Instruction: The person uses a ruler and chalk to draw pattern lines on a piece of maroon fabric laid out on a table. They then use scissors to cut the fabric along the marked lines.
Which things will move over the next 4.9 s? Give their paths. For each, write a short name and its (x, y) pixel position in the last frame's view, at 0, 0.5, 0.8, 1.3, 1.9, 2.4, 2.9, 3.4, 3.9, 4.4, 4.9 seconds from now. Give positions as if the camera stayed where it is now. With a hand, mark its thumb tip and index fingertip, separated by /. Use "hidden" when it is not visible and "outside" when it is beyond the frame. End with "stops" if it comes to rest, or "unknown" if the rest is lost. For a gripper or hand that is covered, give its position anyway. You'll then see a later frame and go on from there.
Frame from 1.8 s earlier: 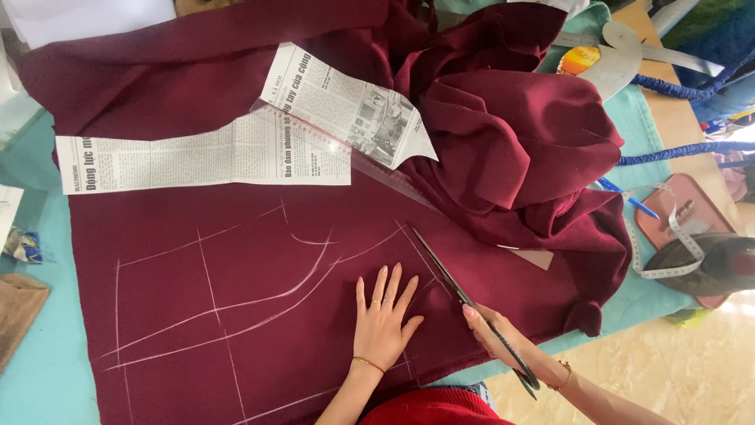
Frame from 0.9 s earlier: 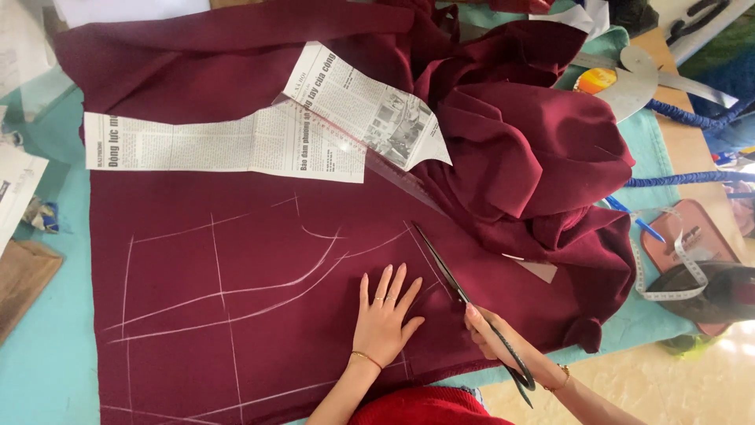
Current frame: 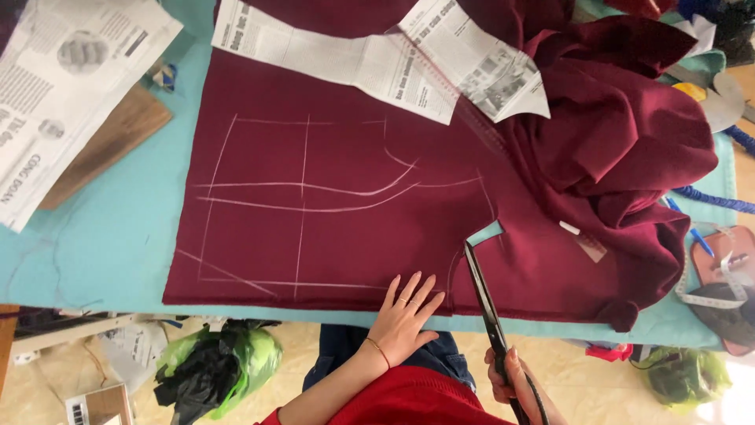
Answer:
large black tailor's scissors: (497, 336) (496, 356) (507, 348) (560, 327) (568, 322) (586, 289) (568, 329) (565, 311) (532, 308) (520, 308) (514, 307)
left hand: (439, 334)/(443, 295) (424, 362)/(433, 337) (392, 331)/(403, 319) (432, 331)/(436, 315) (444, 324)/(444, 305) (489, 278)/(471, 244) (462, 324)/(459, 308) (445, 320)/(441, 299) (439, 316)/(447, 301) stops
right hand: (512, 346)/(484, 362) (513, 370)/(487, 384) (527, 365)/(493, 354) (584, 343)/(548, 342) (588, 335)/(545, 320) (578, 305)/(575, 278) (597, 340)/(545, 325) (597, 315)/(544, 308) (544, 325)/(504, 301) (533, 326)/(497, 307) (527, 324)/(501, 313)

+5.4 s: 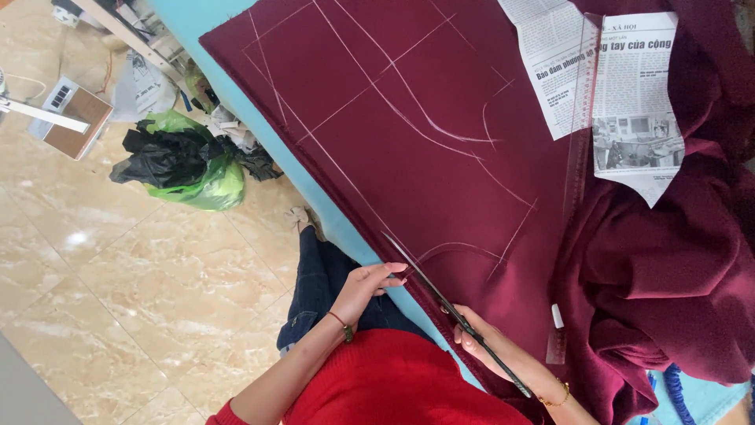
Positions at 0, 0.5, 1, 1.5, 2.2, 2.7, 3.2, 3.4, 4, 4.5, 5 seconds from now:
large black tailor's scissors: (458, 316) (456, 317) (454, 316) (432, 289) (411, 260) (402, 249) (385, 230) (375, 214) (357, 195) (339, 180) (332, 171)
right hand: (455, 337)/(438, 320) (455, 336)/(437, 315) (458, 326)/(436, 324) (435, 303)/(418, 305) (412, 271)/(417, 290) (403, 256)/(414, 278) (389, 231)/(398, 259) (375, 220)/(388, 244) (354, 197)/(367, 225) (337, 176)/(353, 209) (328, 165)/(345, 196)

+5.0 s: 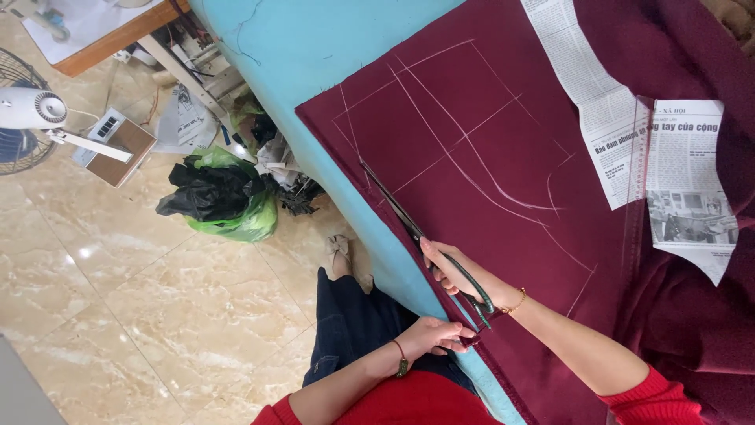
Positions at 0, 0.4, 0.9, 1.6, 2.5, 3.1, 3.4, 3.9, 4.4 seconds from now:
narrow strip of maroon fabric: (380, 211) (377, 206) (377, 206) (373, 211) (353, 208) (377, 214) (378, 212) (373, 201) (375, 198)
left hand: (462, 323)/(473, 335) (445, 316)/(458, 314) (377, 242)/(385, 236) (366, 225)/(375, 226) (362, 221)/(364, 220) (376, 228)/(382, 224) (383, 231)/(387, 223) (358, 204)/(356, 189) (334, 174)/(334, 162)
right hand: (424, 239)/(434, 266) (423, 238)/(432, 267) (414, 244)/(426, 266) (400, 252)/(422, 266) (416, 263)/(427, 271) (413, 255)/(427, 270) (406, 252)/(424, 268) stops

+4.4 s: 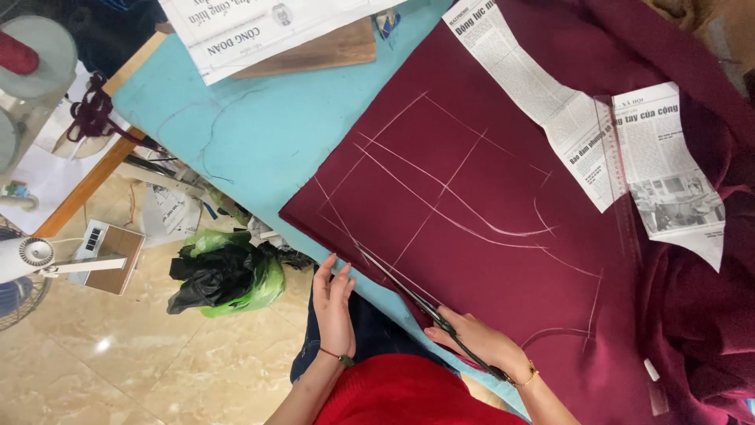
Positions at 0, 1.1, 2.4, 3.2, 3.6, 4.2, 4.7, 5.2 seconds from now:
large black tailor's scissors: (432, 312) (432, 315) (416, 292) (394, 274) (390, 270) (368, 258) (367, 259) (379, 269)
narrow strip of maroon fabric: (385, 280) (385, 285) (385, 281) (384, 280) (380, 276) (370, 272) (365, 273) (363, 270)
left hand: (341, 275)/(336, 258) (359, 275)/(364, 261) (350, 273)/(358, 257) (350, 268)/(359, 258) (348, 268)/(358, 256) (342, 267)/(357, 256) (340, 267)/(353, 261) (299, 223)/(294, 208)
right hand: (426, 329)/(448, 338) (425, 327)/(434, 323) (419, 305)/(419, 317) (392, 279)/(407, 296) (389, 273)/(403, 293) (364, 264)/(384, 282) (368, 268)/(374, 270) (381, 277)/(372, 280)

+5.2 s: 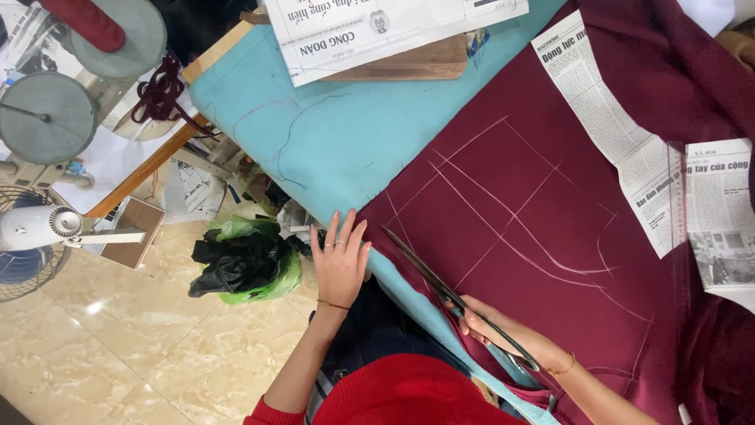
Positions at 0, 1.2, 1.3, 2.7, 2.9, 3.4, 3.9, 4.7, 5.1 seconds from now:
large black tailor's scissors: (455, 301) (441, 288) (441, 288) (487, 336) (469, 315) (452, 299) (447, 296) (432, 282) (448, 310)
narrow strip of maroon fabric: (429, 295) (425, 294) (426, 294) (441, 307) (438, 308) (437, 306) (433, 305) (423, 296) (380, 306)
left hand: (369, 240)/(366, 224) (367, 244)/(363, 223) (369, 245)/(363, 223) (390, 263)/(378, 230) (391, 259)/(374, 235) (395, 257)/(372, 238) (395, 257)/(370, 238) (395, 258)/(365, 233) (310, 276)/(310, 271)
right hand: (465, 313)/(441, 308) (444, 298)/(448, 291) (442, 299)/(445, 315) (505, 354)/(475, 336) (485, 336)/(464, 315) (458, 314)/(440, 306) (447, 303)/(464, 320) (426, 289)/(440, 308) (451, 328)/(438, 337)

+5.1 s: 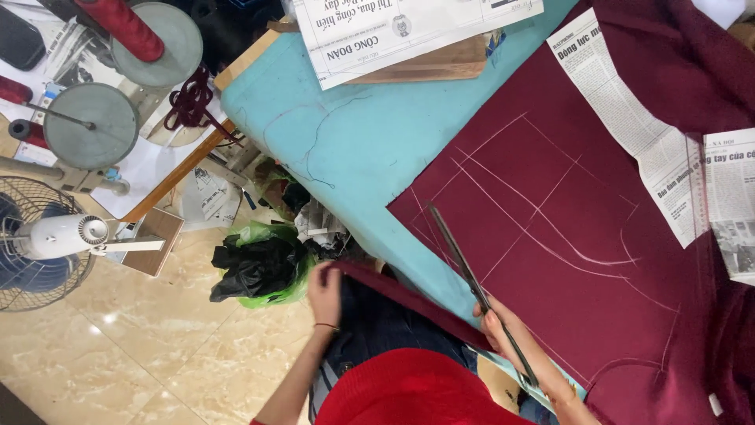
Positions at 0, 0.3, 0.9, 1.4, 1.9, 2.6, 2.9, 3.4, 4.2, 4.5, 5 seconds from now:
large black tailor's scissors: (479, 293) (483, 323) (456, 399) (453, 417) (397, 344) (371, 241) (374, 237) (376, 231) (384, 218) (383, 216) (389, 209)
chalk-marked maroon fabric: (615, 262) (615, 262) (615, 262) (615, 262) (615, 262) (617, 238) (621, 239) (620, 236) stops
narrow strip of maroon fabric: (405, 297) (332, 267) (327, 216) hidden hidden hidden hidden hidden hidden hidden hidden
left hand: (335, 269)/(334, 264) (299, 252)/(296, 250) (333, 225)/(316, 215) (449, 254)/(465, 224) (409, 185)/(411, 168) (412, 186)/(396, 191) (412, 186)/(399, 191) (411, 184)/(399, 191) stops
right hand: (484, 309)/(469, 320) (490, 339)/(468, 344) (456, 418)/(434, 398) outside/(435, 405) (410, 352)/(377, 335) (375, 243)/(365, 230) (370, 237)/(365, 226) (369, 234)/(350, 231) (382, 219)/(358, 225) (384, 217)/(359, 224) (389, 208)/(364, 218)

